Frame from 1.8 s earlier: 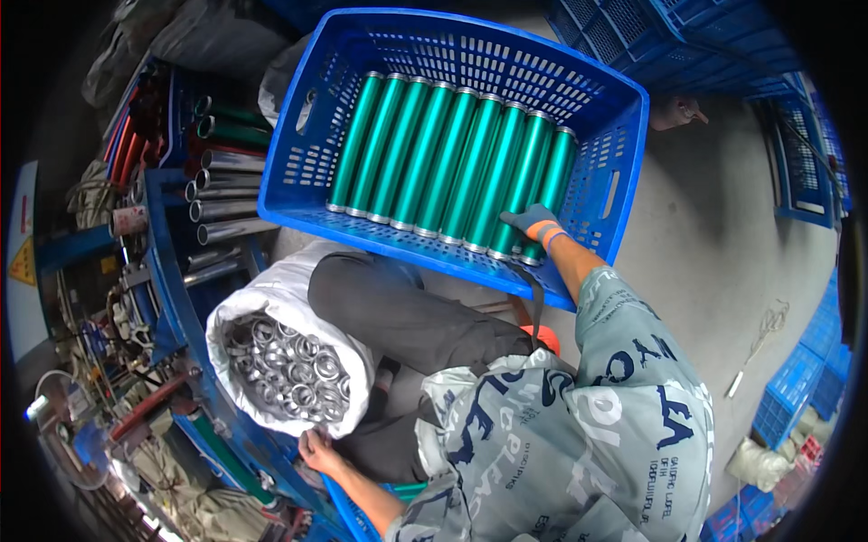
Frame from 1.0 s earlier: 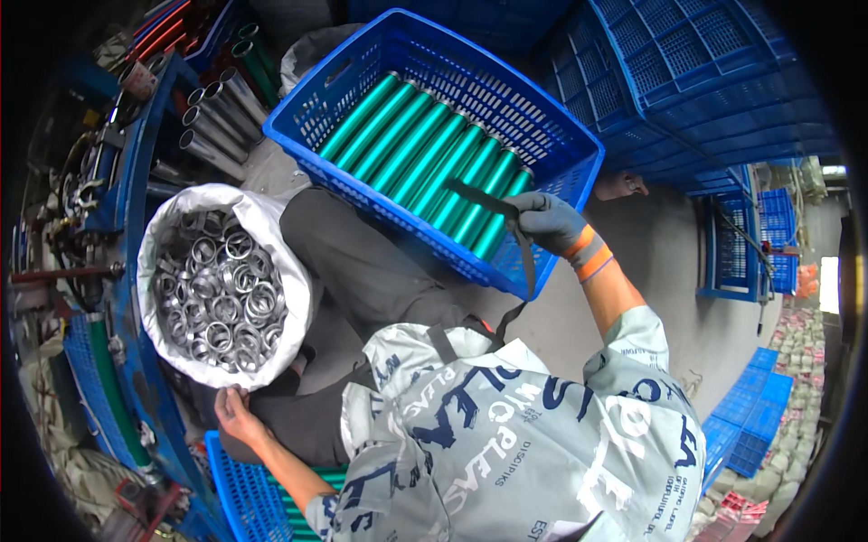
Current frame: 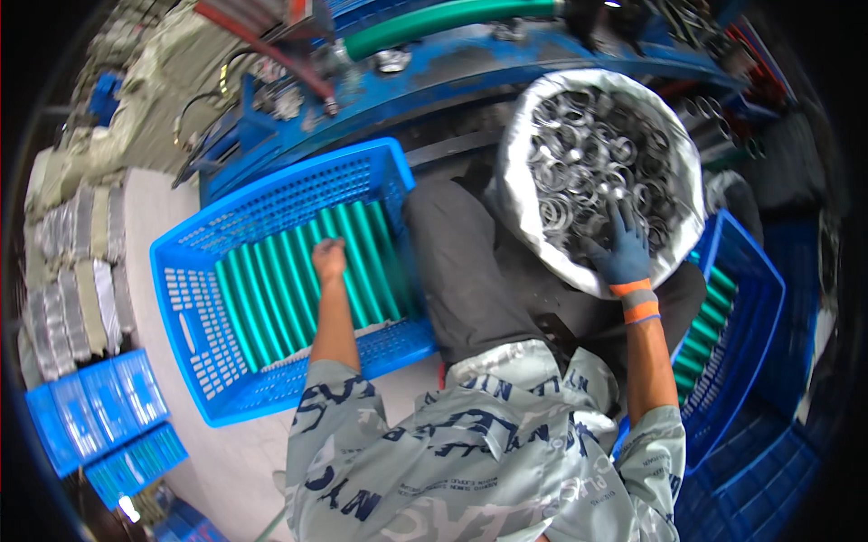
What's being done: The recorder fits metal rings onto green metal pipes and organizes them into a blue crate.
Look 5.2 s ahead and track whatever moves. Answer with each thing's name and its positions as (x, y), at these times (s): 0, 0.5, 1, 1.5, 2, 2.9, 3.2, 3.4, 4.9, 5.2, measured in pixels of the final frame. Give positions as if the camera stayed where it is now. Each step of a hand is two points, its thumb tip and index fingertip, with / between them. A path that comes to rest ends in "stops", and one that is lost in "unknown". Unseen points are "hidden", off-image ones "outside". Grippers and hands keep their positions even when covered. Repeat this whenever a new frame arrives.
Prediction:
green metal pipe: (355, 260) (355, 260) (361, 259) (332, 194) (547, 249) (543, 267) (539, 269) (538, 268) (514, 263) (520, 262)
silver metal ring: hidden hidden hidden (629, 229) (658, 240) (651, 250) (647, 250) (646, 247) (345, 291) (361, 289)
silver metal ring: hidden hidden hidden hidden hidden (668, 264) (666, 263) (665, 259) (641, 256) (647, 256)
left hand: (344, 238)/(336, 240) (354, 276)/(325, 280) (380, 269)/(365, 275) (376, 224)/(338, 209) (514, 278)/(534, 228) (501, 298)/(523, 247) (502, 297)/(525, 246) (503, 295)/(525, 245) (495, 268)/(494, 242) (494, 272)/(497, 242)
right hand: (589, 243)/(615, 201) (574, 234)/(590, 197) (576, 233)/(596, 199) (616, 237)/(637, 215) (679, 260)/(655, 205) (652, 284)/(644, 222) (648, 282)/(648, 221) (650, 277)/(648, 221) (659, 237)/(632, 199) (637, 273)/(636, 214)

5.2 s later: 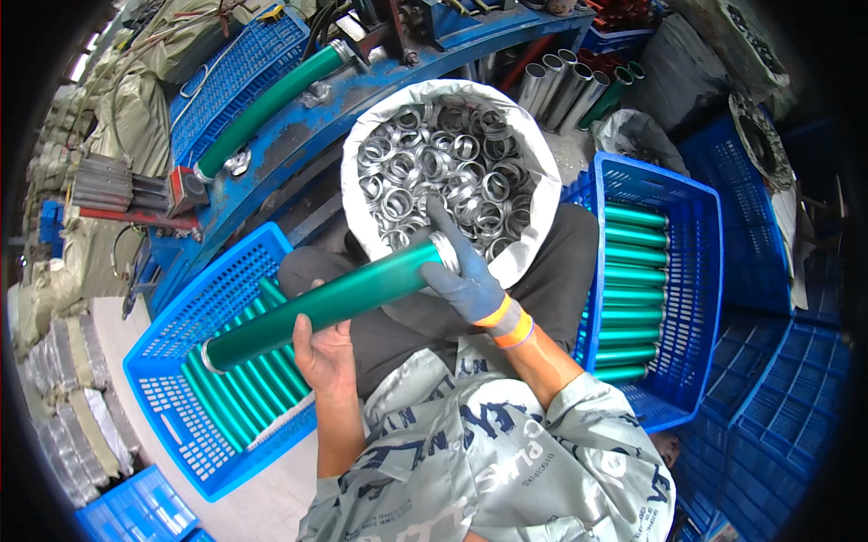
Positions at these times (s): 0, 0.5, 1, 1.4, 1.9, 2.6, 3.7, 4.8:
green metal pipe: (264, 106) (264, 106) (264, 106) (264, 106) (264, 106) (264, 106) outside (701, 206)
green metal pipe: (325, 304) (331, 307) (330, 302) (324, 302) (324, 300) (299, 280) (271, 123) (271, 108)
silver metal ring: (210, 356) (221, 364) (224, 352) (212, 350) (223, 348) (217, 342) (169, 198) (207, 169)
silver metal ring: (445, 252) (447, 253) (437, 254) (433, 256) (426, 251) (365, 220) (371, 52) (357, 49)
left hand: (302, 319)/(303, 294) (307, 324)/(314, 297) (301, 317)/(309, 292) (297, 318)/(304, 293) (296, 316)/(305, 291) (262, 302)/(275, 276) (248, 133)/(258, 125) (273, 171)/(280, 169)
right hand: (422, 275)/(430, 215) (423, 273)/(436, 207) (426, 283)/(420, 216) (423, 291)/(419, 222) (415, 285)/(413, 216) (397, 227)/(393, 160) (483, 122)/(477, 81) (645, 274)/(649, 253)

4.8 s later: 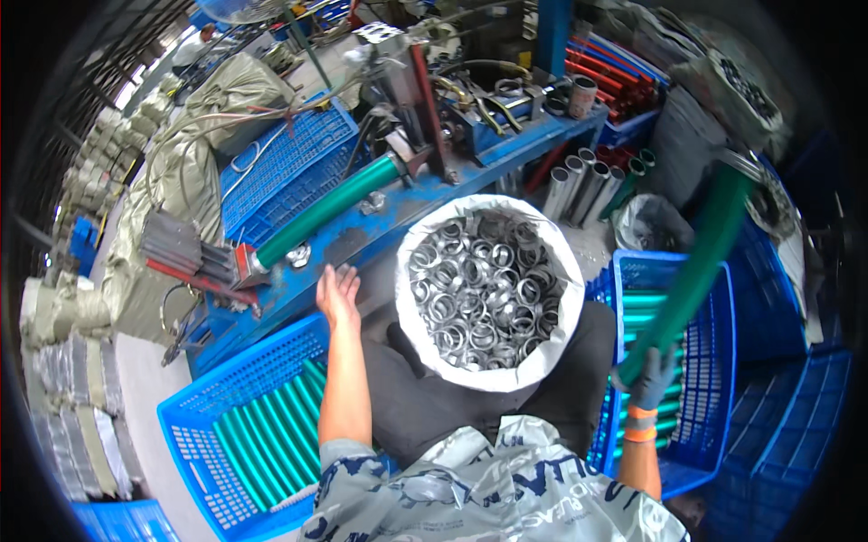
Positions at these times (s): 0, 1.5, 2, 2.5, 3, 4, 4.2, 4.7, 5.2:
green metal pipe: (692, 278) (637, 441) (632, 435) (632, 419) hidden hidden hidden hidden hidden
green metal pipe: hidden hidden hidden hidden (313, 412) (321, 404) (283, 411) (392, 356) (399, 385)
silver metal ring: hidden hidden hidden hidden hidden hidden (474, 312) (499, 316) (488, 330)
left hand: (321, 271)/(325, 268) (340, 295)/(334, 294) (342, 294)/(335, 291) (319, 307)/(319, 300) (332, 368)/(322, 365) (357, 415)/(349, 419) (317, 417)/(309, 416) (365, 402)/(352, 370) (378, 419)/(373, 382)
right hand: (647, 347)/(651, 328) (619, 444)/(612, 455) (611, 435)/(605, 447) (602, 415)/(606, 417) (505, 291)/(505, 273) (497, 298)/(502, 290) (492, 296)/(469, 284) (523, 296)/(485, 286) (472, 349)/(473, 293)

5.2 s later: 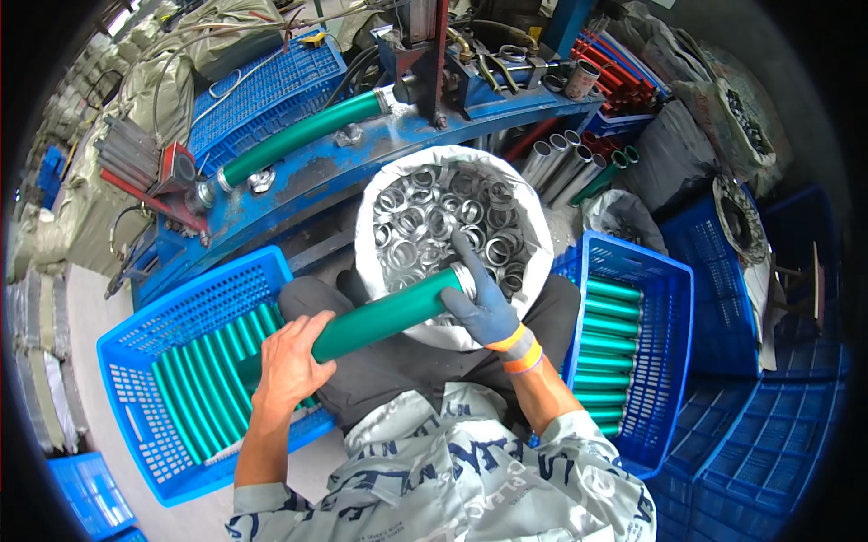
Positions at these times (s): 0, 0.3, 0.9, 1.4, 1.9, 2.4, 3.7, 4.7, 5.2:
green metal pipe: (355, 327) (354, 325) (272, 296) (333, 317) (319, 317) (338, 303) (208, 265) stops
silver metal ring: (464, 280) (455, 269) (217, 195) (204, 343) (187, 345) (220, 333) (179, 370) (149, 339) (138, 325)
silver metal ring: hidden hidden hidden (456, 290) (444, 286) (457, 281) (232, 172) (190, 190) (275, 199)
left hand: (327, 360)/(329, 317) (330, 356)/(333, 315) (328, 346)/(306, 306) (288, 324)/(301, 305) (294, 322)/(299, 303) (295, 312)/(315, 291) (211, 301)/(176, 270) (222, 313)/(195, 285) (169, 283)/(192, 262)
right hand: (444, 296)/(455, 240) (440, 279)/(441, 235) (446, 295)/(448, 287) (468, 291)/(456, 270) (443, 298)/(437, 265) (448, 315)/(456, 249) (216, 235)/(210, 122) (287, 169)/(289, 108) (339, 120)/(329, 94)

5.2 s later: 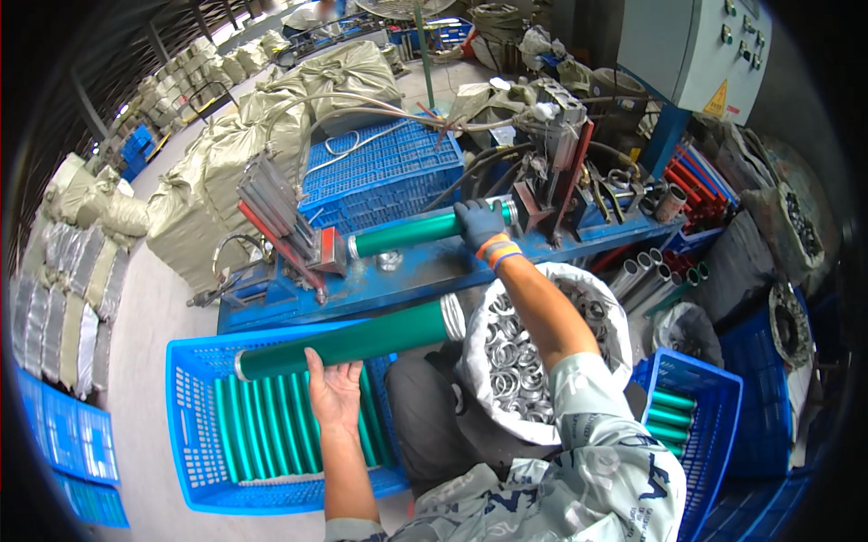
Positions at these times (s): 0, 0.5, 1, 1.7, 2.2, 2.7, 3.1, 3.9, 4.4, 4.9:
green metal pipe: (429, 228) (673, 274) (687, 337) (672, 532) (597, 536) hidden hidden hidden hidden hidden
green metal pipe: (350, 341) (435, 252) (422, 232) (436, 226) (425, 229) stops
green metal pipe: hidden hidden hidden hidden hidden hidden (362, 417) (354, 412) (347, 355) (452, 411)
silver metal ring: (353, 247) (715, 185) (729, 244) (728, 516) (639, 535) hidden hidden hidden hidden hidden
silver metal ring: (509, 211) (561, 314) (609, 439) (612, 541) hidden hidden hidden hidden hidden hidden
silver metal ring: (241, 366) (333, 268) (342, 253) hidden hidden hidden (346, 255) stops
silver metal ring: (453, 317) (535, 238) (502, 213) hidden hidden hidden (504, 216) stops
silver metal ring: hidden hidden hidden hidden hidden hidden hidden hidden (547, 366) (559, 382)
silver metal ring: hidden hidden hidden hidden hidden hidden hidden hidden (579, 381) (576, 412)
left hand: (310, 351)/(333, 337) (422, 256)/(420, 251) (420, 221)/(419, 231) (431, 244)/(433, 244) (441, 295)/(439, 291) (336, 375)/(325, 372) (378, 447)/(367, 449) (382, 433)/(384, 432) (366, 393)/(353, 372) (457, 434)/(471, 396)
right hand: (468, 231)/(462, 206) (615, 340)/(632, 313) (643, 399)/(653, 377) (663, 524)/(660, 532) (572, 532)/(573, 532) (661, 438)/(667, 429) (526, 389)/(534, 356) (521, 397)/(522, 381) (576, 365)/(554, 355) (560, 405)/(558, 375)

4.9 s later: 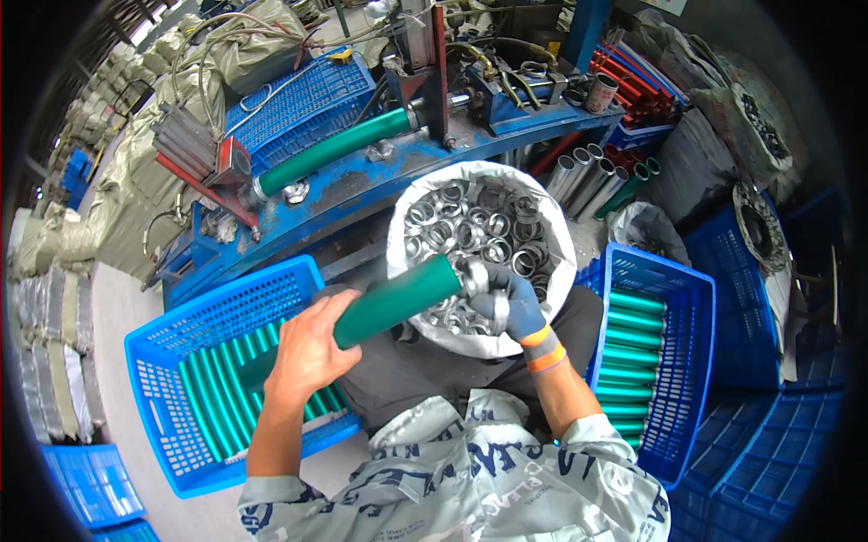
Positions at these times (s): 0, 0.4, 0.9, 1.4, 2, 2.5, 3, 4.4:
green metal pipe: (355, 322) (351, 326) (352, 325) (359, 329) (368, 327) (369, 327) (288, 293) (330, 292)
silver metal ring: (472, 276) (477, 292) (476, 300) (470, 293) (475, 292) (475, 294) (217, 200) (241, 329)
silver metal ring: (499, 312) (503, 329) (501, 326) (496, 324) (500, 318) (501, 318) (491, 275) (411, 252)
left hand: (352, 347)/(360, 299) (345, 351)/(355, 303) (344, 348)/(355, 301) (351, 350)/(366, 306) (366, 346)/(378, 301) (366, 347)/(379, 301) (332, 312)/(316, 286) (283, 307)/(303, 293)
right hand: (476, 304)/(470, 269) (480, 326)/(484, 249) (481, 329)/(482, 247) (476, 319)/(471, 258) (479, 318)/(468, 270) (479, 324)/(468, 267) (493, 271)/(483, 274) (479, 225)/(462, 213)

